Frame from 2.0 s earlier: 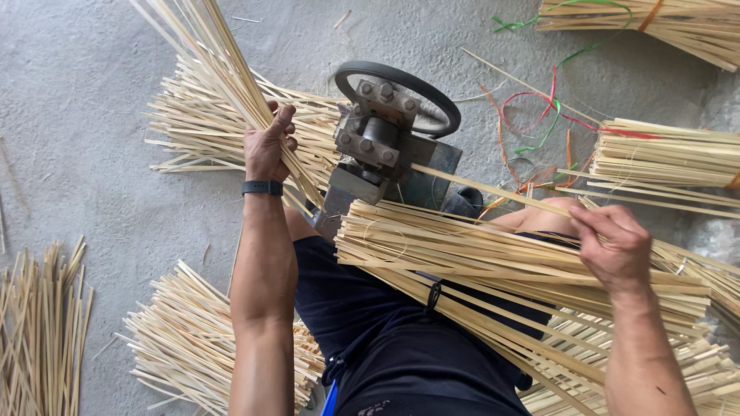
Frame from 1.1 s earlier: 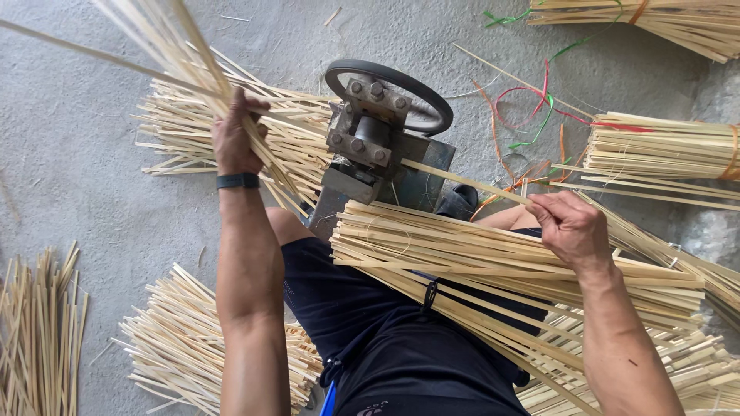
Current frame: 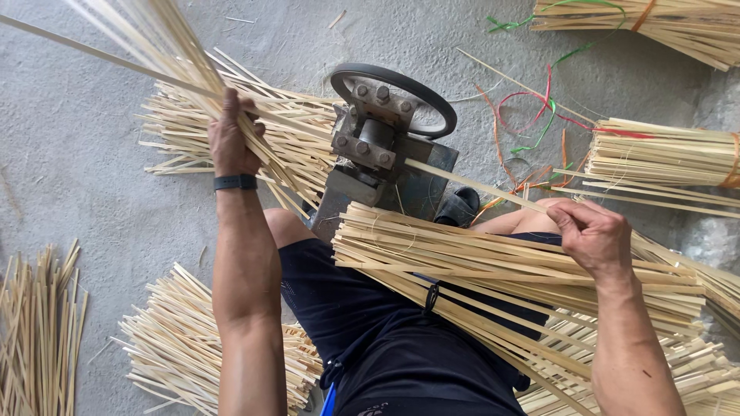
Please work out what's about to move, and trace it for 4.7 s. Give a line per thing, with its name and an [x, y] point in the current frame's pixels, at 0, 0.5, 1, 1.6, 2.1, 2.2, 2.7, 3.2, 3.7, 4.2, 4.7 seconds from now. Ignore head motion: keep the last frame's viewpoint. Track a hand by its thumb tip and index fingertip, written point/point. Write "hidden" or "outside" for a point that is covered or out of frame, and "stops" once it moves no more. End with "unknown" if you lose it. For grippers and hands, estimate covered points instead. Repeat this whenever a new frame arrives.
bunch of pale bamboo strips: [202, 79] [235, 80] [197, 76] [247, 92] [185, 93] [165, 101] [166, 170] [91, 176] [75, 242] [71, 337] [109, 391]
single bamboo strip: [561, 215] [361, 146] [154, 75] hidden hidden hidden hidden hidden hidden hidden hidden
single bamboo strip: hidden hidden [561, 214] [334, 133] [176, 92] [164, 99] [56, 189] [147, 174] [217, 134] hidden hidden
left hand: [228, 90]/[234, 99] [284, 101]/[271, 100] [220, 89]/[228, 92] [291, 110]/[280, 109] [222, 95]/[225, 99] [202, 101]/[197, 102] [210, 187]/[211, 180] [140, 177]/[136, 176] [151, 253]/[130, 248] [164, 346]/[153, 349] [190, 393]/[165, 406]
right hand: [550, 211]/[551, 205] [474, 230]/[478, 231] [549, 208]/[551, 206] [501, 210]/[509, 203] [482, 229]/[485, 221] [465, 222]/[465, 214] [270, 211]/[267, 189] [358, 228]/[360, 225] [320, 220]/[316, 211] [224, 182]/[237, 155] [457, 222]/[463, 202]

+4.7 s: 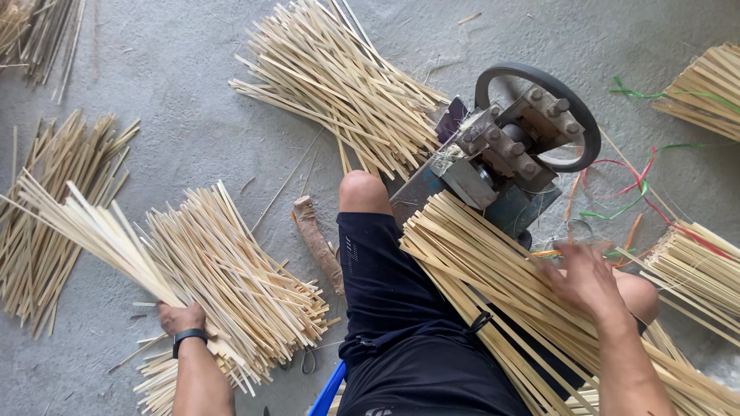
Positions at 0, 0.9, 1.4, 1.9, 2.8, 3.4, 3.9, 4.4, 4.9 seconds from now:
bunch of pale bamboo strips: hidden [608, 268] [437, 84] [399, 49] [415, 73] [434, 62] [398, 54] [425, 60] [398, 52]
single bamboo strip: hidden hidden hidden hidden [637, 287] [445, 80] hidden hidden hidden
single bamboo strip: hidden hidden hidden hidden hidden [625, 302] [609, 267] [420, 62] hidden
single bamboo strip: hidden hidden hidden hidden hidden hidden hidden [588, 306] [628, 290]
left hand: [197, 296]/[168, 298] [390, 122]/[376, 101] [438, 70]/[440, 75] [403, 45]/[411, 39] [434, 77]/[432, 83] [444, 69]/[453, 72] [414, 60]/[412, 71] [439, 69]/[444, 81] [406, 58]/[418, 67]
right hand: [541, 259]/[553, 243] [592, 268]/[592, 253] [525, 228]/[536, 221] [562, 271]/[567, 264] [604, 261]/[605, 254] [600, 293]/[603, 286] [579, 261]/[588, 248] [565, 294]/[567, 290] [595, 268]/[599, 256]

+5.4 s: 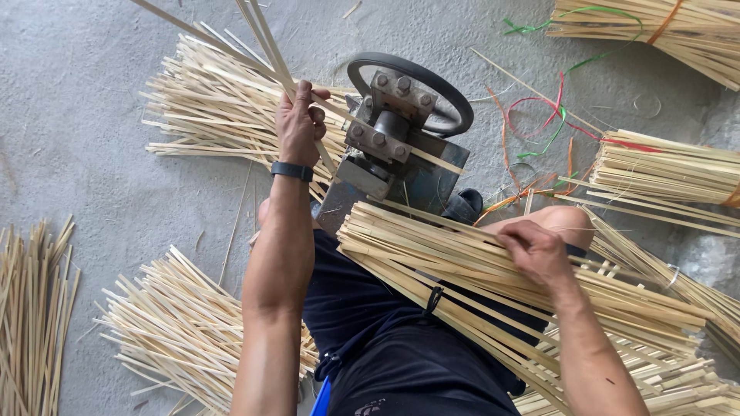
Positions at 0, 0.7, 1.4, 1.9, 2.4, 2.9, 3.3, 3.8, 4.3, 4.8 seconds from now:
bunch of pale bamboo strips: [283, 75] [262, 81] [252, 72] [269, 75] [262, 71] [250, 84] [236, 82] [292, 84] [272, 76] [256, 78]
single bamboo strip: [526, 243] [537, 216] [235, 71] hidden hidden hidden hidden hidden hidden hidden
single bamboo strip: hidden hidden [566, 234] [500, 205] [224, 62] [177, 63] hidden hidden hidden hidden
single bamboo strip: hidden hidden hidden hidden hidden hidden [560, 228] [512, 209] [243, 70] hidden
single bamboo strip: hidden hidden hidden hidden hidden hidden hidden hidden [555, 227] [462, 180]
left hand: [300, 82]/[314, 93] [287, 86]/[295, 96] [274, 79]/[287, 87] [292, 87]/[299, 100] [280, 82]/[291, 89] [268, 96]/[282, 99] [243, 89]/[266, 91] [318, 97]/[325, 106] [291, 86]/[303, 95] [284, 90]/[290, 96]
right hand: [500, 238]/[503, 236] [506, 210]/[508, 203] [545, 230]/[544, 226] [480, 235]/[481, 227] [502, 263]/[508, 236] [509, 284]/[505, 272] [516, 232]/[521, 215] [476, 246]/[480, 226] [528, 218]/[530, 214] [462, 256]/[467, 244]

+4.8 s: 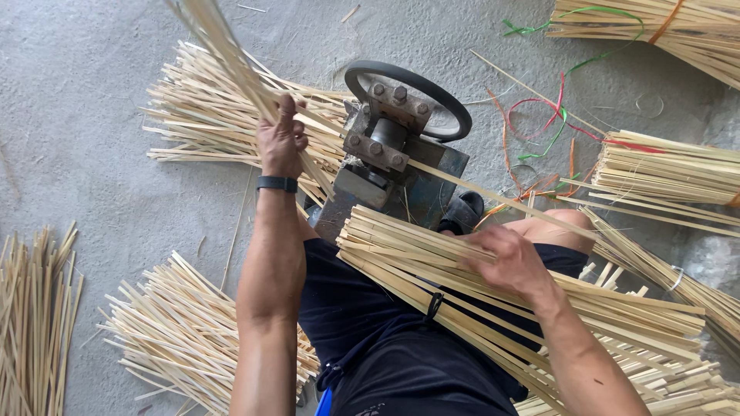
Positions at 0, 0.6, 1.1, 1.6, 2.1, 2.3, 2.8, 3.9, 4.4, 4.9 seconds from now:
large loose bundle of bamboo strips: [518, 283] [518, 283] [532, 286] stops
bunch of pale bamboo strips: [254, 87] [247, 83] [286, 82] [304, 85] [290, 83] [277, 85] [295, 90] [286, 88] [265, 83] [275, 91]
single bamboo strip: [462, 183] [223, 66] hidden hidden hidden hidden hidden hidden hidden hidden
single bamboo strip: hidden [567, 228] [398, 140] [269, 72] [238, 62] hidden hidden hidden hidden hidden
single bamboo strip: hidden hidden hidden hidden [559, 254] [618, 244] [506, 189] hidden hidden hidden
single bamboo strip: hidden hidden hidden hidden hidden hidden hidden hidden [583, 233] [544, 211]
left hand: [282, 98]/[288, 103] [258, 88]/[277, 90] [303, 82]/[309, 92] [323, 87]/[327, 90] [305, 83]/[309, 94] [294, 86]/[301, 95] [313, 88]/[316, 95] [306, 88]/[318, 98] [279, 87]/[286, 94] [305, 93]/[300, 93]
right hand: [464, 259]/[469, 246] [559, 222]/[560, 222] [466, 313]/[468, 250] [512, 306]/[506, 281] [582, 261]/[573, 251] [621, 256]/[630, 248] [498, 241]/[503, 226] [488, 235]/[489, 230] [573, 230]/[575, 224] [532, 216]/[532, 205]

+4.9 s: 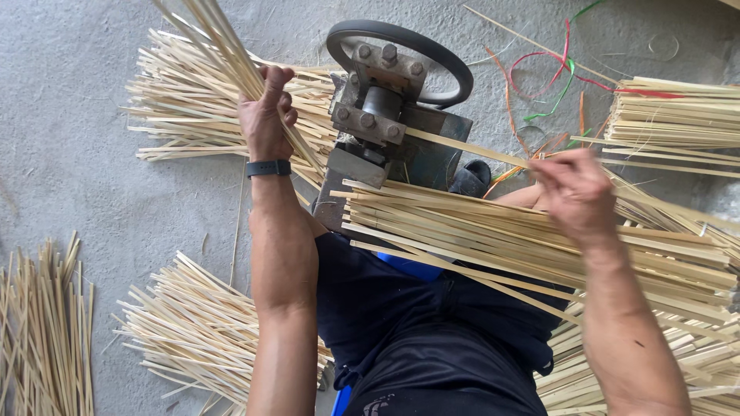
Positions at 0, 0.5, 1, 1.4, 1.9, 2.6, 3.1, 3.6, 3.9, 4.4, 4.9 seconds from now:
bunch of pale bamboo strips: [243, 72] [258, 68] [200, 77] [240, 67] [189, 80] [237, 39] [202, 81] [236, 67] [229, 66] [230, 69] [235, 63]
single bamboo strip: [543, 168] [292, 81] hidden hidden hidden hidden hidden hidden hidden hidden hidden
single bamboo strip: hidden [547, 209] [553, 192] [310, 101] hidden hidden hidden hidden hidden hidden hidden
single bamboo strip: hidden hidden hidden hidden [598, 184] [294, 91] hidden hidden hidden hidden hidden
single bamboo strip: hidden hidden hidden hidden hidden hidden [608, 203] [310, 107] [165, 52] hidden hidden
single bamboo strip: hidden hidden hidden hidden hidden hidden hidden hidden [573, 206] [545, 185] [190, 56]
left hand: [275, 70]/[272, 72] [276, 62]/[292, 72] [219, 70]/[230, 85] [266, 65]/[270, 64] [205, 76]/[218, 83] [277, 69]/[279, 77] [219, 79]/[235, 82] [268, 77]/[269, 80] [258, 77]/[263, 85] [256, 80]/[259, 82] [264, 77]/[270, 80]
right hand: [531, 174]/[530, 163] [512, 202]/[515, 202] [510, 180]/[510, 169] [497, 213]/[498, 203] [613, 189]/[610, 184] [507, 208]/[509, 200] [595, 193]/[599, 190] [494, 216]/[498, 205] [560, 208]/[562, 203] [499, 205]/[501, 193] [564, 207]/[567, 200]

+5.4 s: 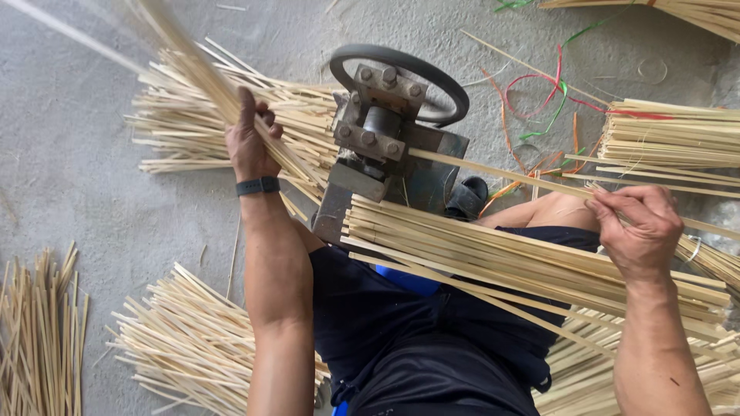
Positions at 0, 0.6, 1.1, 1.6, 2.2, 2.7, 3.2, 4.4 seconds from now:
bunch of pale bamboo strips: [220, 90] [261, 89] [204, 95] [257, 86] [229, 85] [248, 83] [199, 91] [211, 94]
single bamboo strip: [590, 196] [325, 109] hidden hidden hidden hidden hidden hidden
single bamboo strip: hidden hidden [557, 200] [285, 96] hidden hidden hidden hidden
single bamboo strip: hidden hidden hidden [530, 223] [563, 207] [303, 110] hidden hidden
single bamboo strip: hidden hidden hidden hidden hidden [528, 241] [563, 203] hidden
left hand: [241, 95]/[249, 99] [286, 86]/[282, 78] [219, 90]/[233, 98] [285, 86]/[281, 80] [251, 90]/[252, 88] [281, 87]/[272, 82] [219, 91]/[234, 99] [240, 100]/[244, 94]
right hand: [589, 200]/[597, 195] [505, 227]/[508, 223] [517, 195]/[520, 188] [520, 222]/[521, 218] [537, 193]/[538, 193] [509, 233]/[508, 229] [533, 200]/[540, 196] [521, 206]/[523, 193]

